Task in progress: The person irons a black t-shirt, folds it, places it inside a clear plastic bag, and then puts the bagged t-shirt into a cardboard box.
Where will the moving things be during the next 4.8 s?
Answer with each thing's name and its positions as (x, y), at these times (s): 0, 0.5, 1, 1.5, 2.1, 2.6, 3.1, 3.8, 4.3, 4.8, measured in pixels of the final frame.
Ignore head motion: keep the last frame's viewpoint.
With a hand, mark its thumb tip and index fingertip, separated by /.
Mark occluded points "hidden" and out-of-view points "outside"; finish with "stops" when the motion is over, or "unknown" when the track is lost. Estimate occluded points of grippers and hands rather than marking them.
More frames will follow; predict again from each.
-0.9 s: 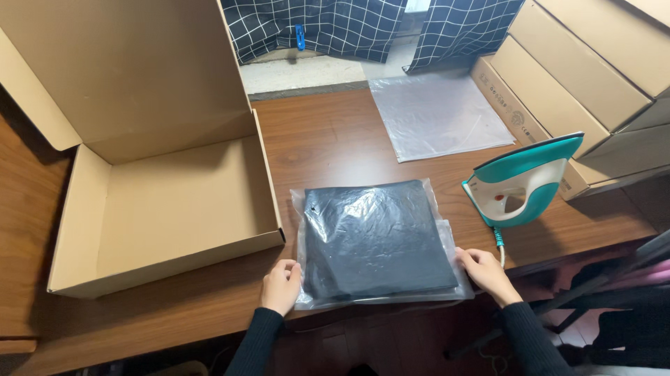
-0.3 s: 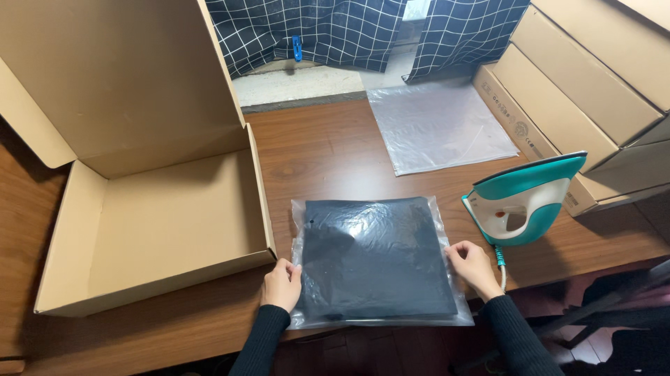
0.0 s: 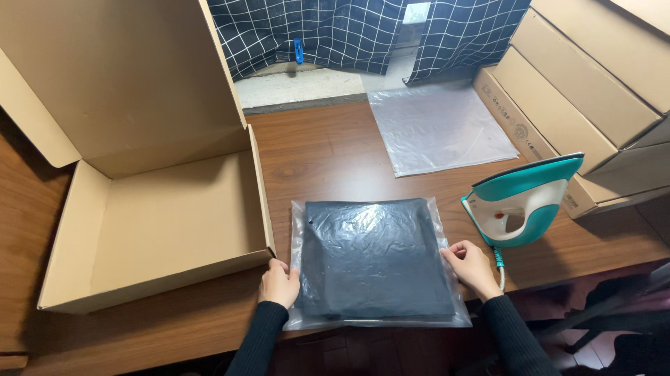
black t-shirt in clear plastic bag: (374, 263) (372, 265) (355, 247) (190, 206) (174, 209) (182, 213) (159, 160) stops
cardboard box with hinged lid: (159, 198) (159, 198) (159, 198) (159, 198) (159, 198) (159, 198) (159, 198) (176, 130) (170, 118) (138, 133)
left hand: (293, 269)/(286, 270) (302, 260)/(299, 263) (270, 246)/(274, 250) (101, 225)/(109, 226) (107, 221)/(116, 220) (111, 215)/(108, 220) (30, 135)/(4, 136) (100, 147)/(79, 149) (68, 123)/(62, 133) outside
right hand: (443, 251)/(450, 257) (440, 253)/(438, 257) (441, 228)/(433, 221) (278, 169)/(273, 162) (236, 177)/(241, 173) (238, 190)/(258, 187) (214, 108)/(236, 83) (224, 119)/(237, 94) (253, 82)/(251, 87) (246, 76)/(256, 60)

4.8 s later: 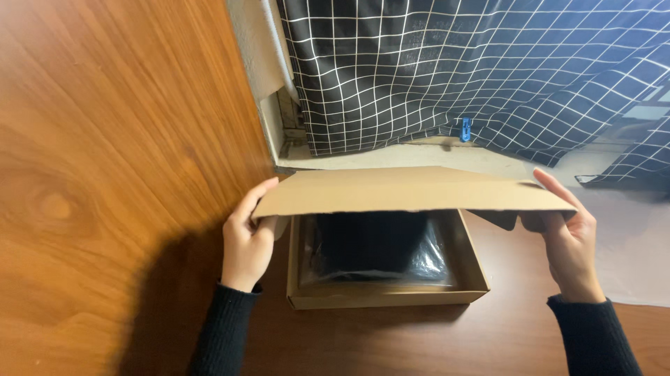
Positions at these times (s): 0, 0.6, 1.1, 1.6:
cardboard box with hinged lid: (385, 219) (382, 245) (380, 242) (395, 238)
left hand: (272, 215)/(277, 181) (270, 306)/(286, 280) (277, 306)/(289, 289) (286, 292)/(271, 250)
right hand: (543, 197)/(537, 174) (497, 325)/(486, 287) (485, 321)/(474, 288) (549, 307)/(534, 248)

